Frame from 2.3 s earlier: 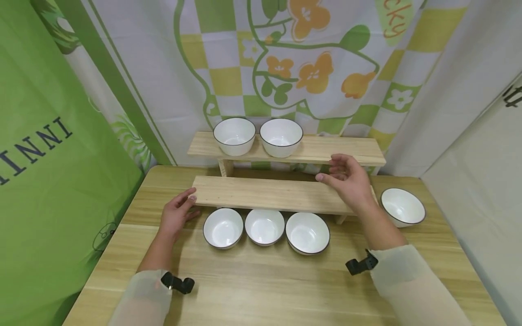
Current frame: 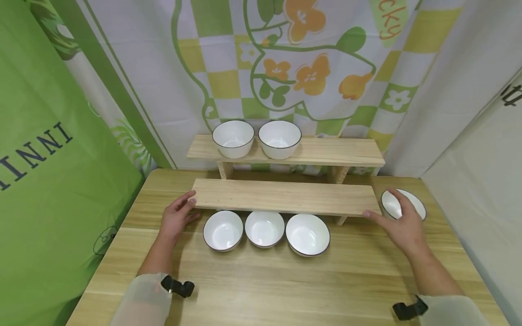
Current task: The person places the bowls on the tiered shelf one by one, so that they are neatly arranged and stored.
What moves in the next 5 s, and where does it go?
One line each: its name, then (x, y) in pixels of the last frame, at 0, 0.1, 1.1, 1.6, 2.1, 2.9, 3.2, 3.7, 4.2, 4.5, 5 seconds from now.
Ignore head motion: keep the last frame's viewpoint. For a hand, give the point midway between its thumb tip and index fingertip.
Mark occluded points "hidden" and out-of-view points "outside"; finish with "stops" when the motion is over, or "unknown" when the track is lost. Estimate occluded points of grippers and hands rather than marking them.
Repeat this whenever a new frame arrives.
right hand: (380, 198) (383, 199) (402, 203) (406, 206) (407, 207) (408, 207) (413, 207) (415, 205) unknown

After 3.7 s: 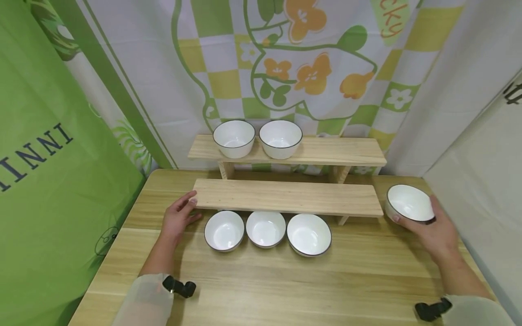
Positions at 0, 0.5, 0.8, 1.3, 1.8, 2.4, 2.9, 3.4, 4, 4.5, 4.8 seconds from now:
white bowl with dark rim: (409, 206) (409, 203) (408, 201) (405, 198) (395, 193) (385, 186) (374, 176) (362, 166) (347, 157) (337, 150) (333, 147)

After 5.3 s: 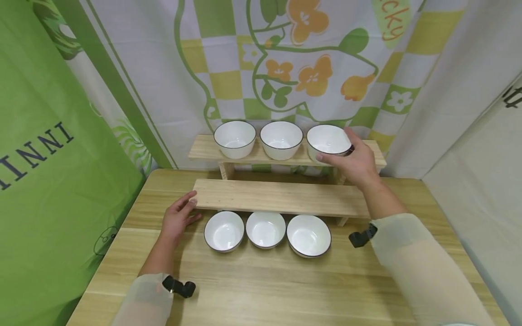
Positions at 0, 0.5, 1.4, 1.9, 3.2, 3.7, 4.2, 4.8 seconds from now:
left hand: (200, 196) (200, 195) (200, 196) (200, 195) (201, 195) (201, 195) (200, 195) (199, 208)
right hand: (336, 141) (334, 138) (344, 145) (347, 161) (365, 192) stops

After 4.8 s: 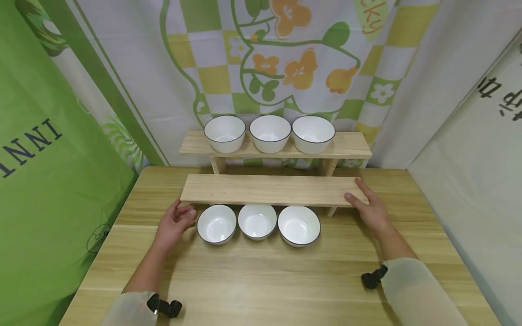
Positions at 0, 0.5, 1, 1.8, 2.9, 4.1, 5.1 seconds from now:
white bowl with dark rim: (217, 225) (217, 225) (217, 225) (217, 226) (216, 214) (248, 198) (268, 194)
left hand: (191, 203) (205, 215) (217, 224) (219, 224) (219, 213) (250, 196) (269, 191)

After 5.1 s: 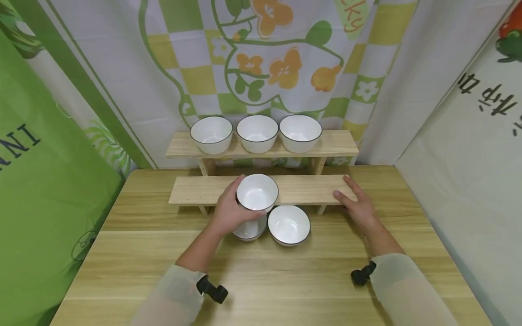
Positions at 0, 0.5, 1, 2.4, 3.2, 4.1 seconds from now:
white bowl with dark rim: (257, 195) (268, 191) (281, 191) (300, 182) stops
left hand: (258, 191) (269, 188) (281, 188) (299, 179) (297, 178) (284, 182)

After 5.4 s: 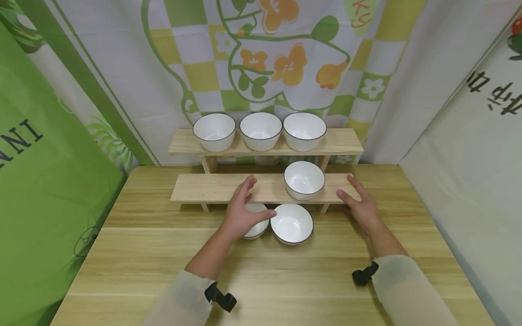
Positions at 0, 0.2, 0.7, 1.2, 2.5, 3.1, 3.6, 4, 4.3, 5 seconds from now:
left hand: (268, 192) (265, 194) (256, 199) (248, 205) (248, 221) (252, 220) (251, 221) (249, 225) (249, 225) (251, 221)

